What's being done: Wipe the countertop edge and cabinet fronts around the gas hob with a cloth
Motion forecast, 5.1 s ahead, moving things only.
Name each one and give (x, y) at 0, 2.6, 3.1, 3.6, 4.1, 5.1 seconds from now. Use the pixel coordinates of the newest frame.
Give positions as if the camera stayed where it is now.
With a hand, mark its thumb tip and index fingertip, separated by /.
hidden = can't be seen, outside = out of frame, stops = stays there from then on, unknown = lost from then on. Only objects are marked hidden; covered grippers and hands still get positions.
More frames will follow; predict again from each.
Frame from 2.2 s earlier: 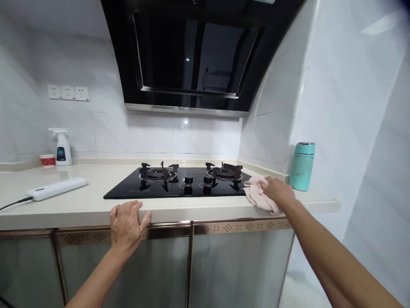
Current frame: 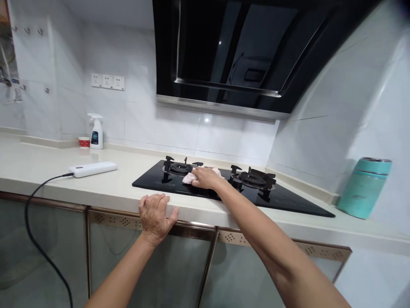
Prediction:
pale pink cloth: (200, 176) (352, 226) (327, 190) (283, 193) (246, 199) (293, 201)
right hand: (194, 182)/(193, 178) (368, 248)/(367, 232) (333, 176)/(343, 172) (268, 191)/(275, 187) (231, 199)/(230, 193) (281, 195)/(279, 194)

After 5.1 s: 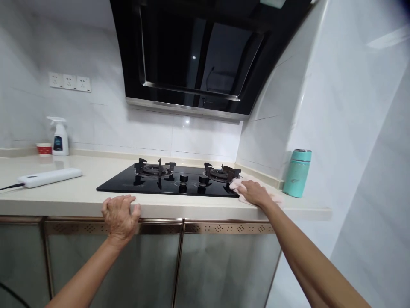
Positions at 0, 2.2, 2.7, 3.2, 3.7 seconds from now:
pale pink cloth: (249, 191) (259, 216) (155, 208) (161, 213) (253, 217)
left hand: (137, 204)/(136, 199) (137, 205)/(137, 201) (134, 210)/(134, 200) (135, 216)/(130, 198) (138, 211)/(133, 198)
right hand: (239, 188)/(239, 186) (252, 198)/(254, 197) (143, 199)/(151, 199) (160, 215)/(163, 200) (256, 200)/(259, 199)

